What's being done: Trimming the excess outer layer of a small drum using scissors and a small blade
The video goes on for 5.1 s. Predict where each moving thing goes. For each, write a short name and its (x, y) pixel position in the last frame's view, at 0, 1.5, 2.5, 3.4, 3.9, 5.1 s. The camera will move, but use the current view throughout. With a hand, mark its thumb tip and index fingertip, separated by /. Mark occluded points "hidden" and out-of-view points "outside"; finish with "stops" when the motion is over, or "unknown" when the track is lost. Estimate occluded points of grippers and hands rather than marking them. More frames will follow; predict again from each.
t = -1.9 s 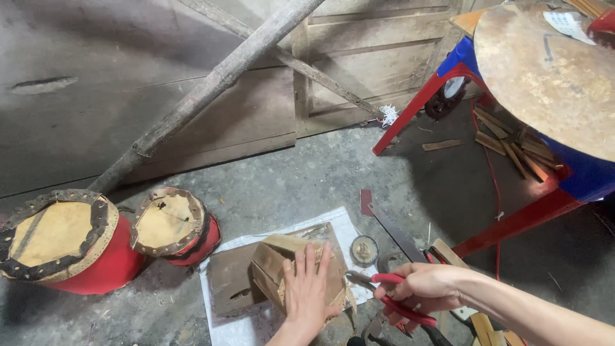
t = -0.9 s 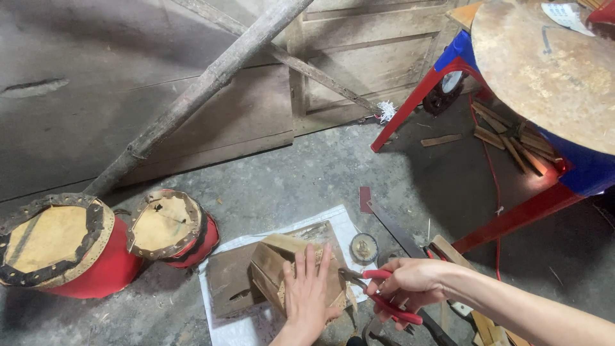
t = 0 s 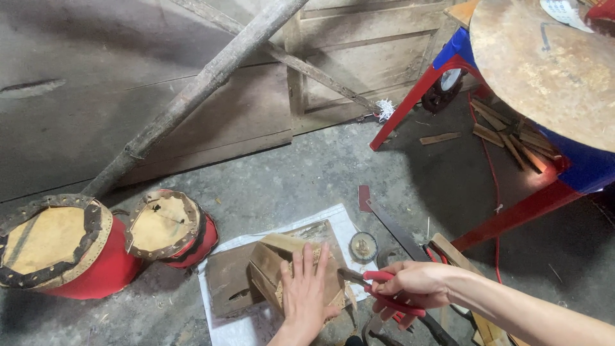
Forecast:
right hand: (381, 289)/(375, 294) (382, 291)/(376, 297) (374, 287)/(373, 291) (399, 296)/(371, 289) (387, 299)/(370, 292) (375, 286)/(373, 289)

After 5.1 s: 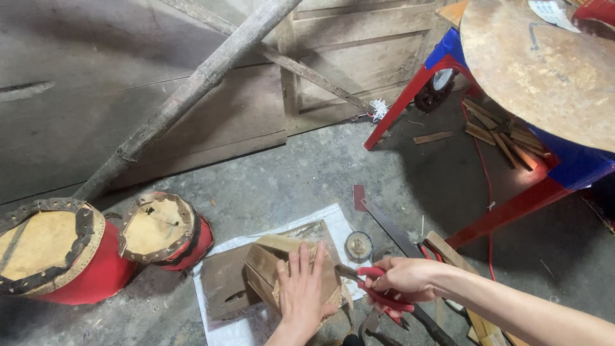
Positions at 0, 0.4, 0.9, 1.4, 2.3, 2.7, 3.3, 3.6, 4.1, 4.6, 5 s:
red-handled pliers: (368, 281) (363, 276) (327, 240) (318, 235) (320, 240) (319, 235) (317, 235) (313, 235) stops
small unpainted wooden drum: (292, 276) (289, 278) (274, 269) stops
left hand: (335, 309)/(317, 242) (331, 305)/(308, 236) (305, 288)/(278, 222) stops
right hand: (371, 285)/(369, 288) (374, 290)/(363, 286) (342, 245)/(335, 248) (339, 234)/(329, 240) (330, 234)/(332, 243) (331, 230)/(331, 238) (325, 233)/(332, 234) (322, 232)/(330, 236) (320, 231)/(328, 239) (317, 235)/(324, 242) (324, 232)/(328, 241)

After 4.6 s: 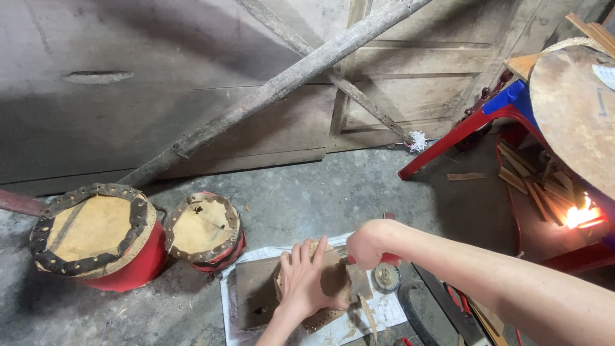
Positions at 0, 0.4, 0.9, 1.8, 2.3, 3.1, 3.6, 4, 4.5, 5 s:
red-handled pliers: (361, 258) (363, 257) (365, 259) (364, 255) (360, 258) (370, 255) (370, 251) (359, 262) (370, 244) (355, 262)
right hand: (376, 258)/(378, 266) (381, 256)/(380, 265) (391, 258)/(382, 269) (383, 253)/(380, 262) (381, 254)/(371, 265) (387, 274)/(383, 264) (382, 267)/(374, 246) (381, 273)/(381, 269) (377, 260)/(370, 237) (377, 265)/(372, 270)

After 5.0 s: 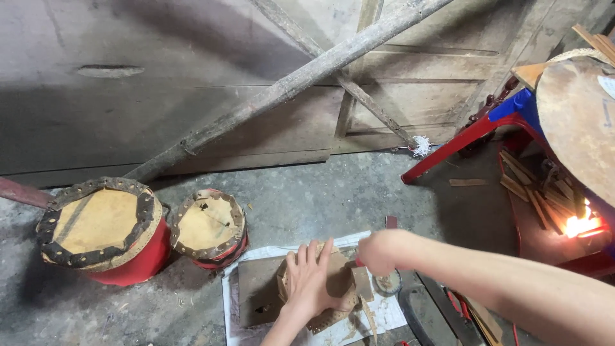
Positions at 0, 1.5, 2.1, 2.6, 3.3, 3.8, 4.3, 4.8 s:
red-handled pliers: (362, 260) (393, 281) (378, 274) (360, 271) (349, 267) (354, 281) (375, 286) (405, 307)
small unpainted wooden drum: (316, 284) (321, 281) (321, 279) (320, 282) (313, 299) (317, 312) (319, 316) (323, 316)
left hand: (344, 310)/(327, 238) (350, 307)/(331, 236) (346, 304)/(331, 231) (342, 307)/(327, 234) (346, 308)/(313, 251) (354, 318)/(314, 268) (354, 317)/(311, 273) (362, 321)/(321, 276)
right hand: (385, 264)/(379, 269) (410, 299)/(392, 299) (361, 289)/(364, 277) (345, 289)/(344, 288) (344, 297)/(338, 273) (353, 310)/(344, 280) (379, 303)/(365, 284) (416, 309)/(414, 323)

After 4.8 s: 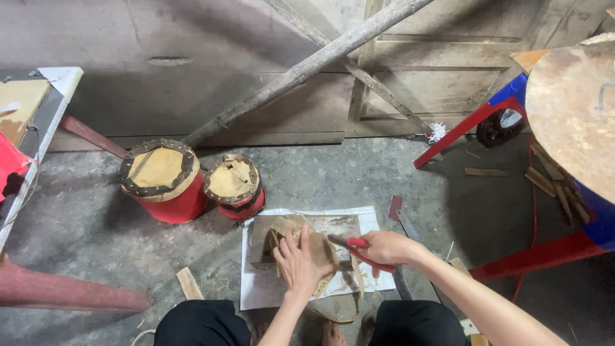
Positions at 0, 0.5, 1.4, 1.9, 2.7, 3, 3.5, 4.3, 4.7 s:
red-handled pliers: (357, 247) (357, 256) (349, 258) (344, 255) (344, 257) stops
right hand: (363, 248)/(364, 262) (363, 256)/(369, 270) (358, 260)/(354, 267) (342, 267)/(352, 283) (347, 273)/(346, 276) (344, 269)/(333, 271) (354, 269)/(350, 283) (354, 268)/(350, 280) (355, 272)/(351, 287)

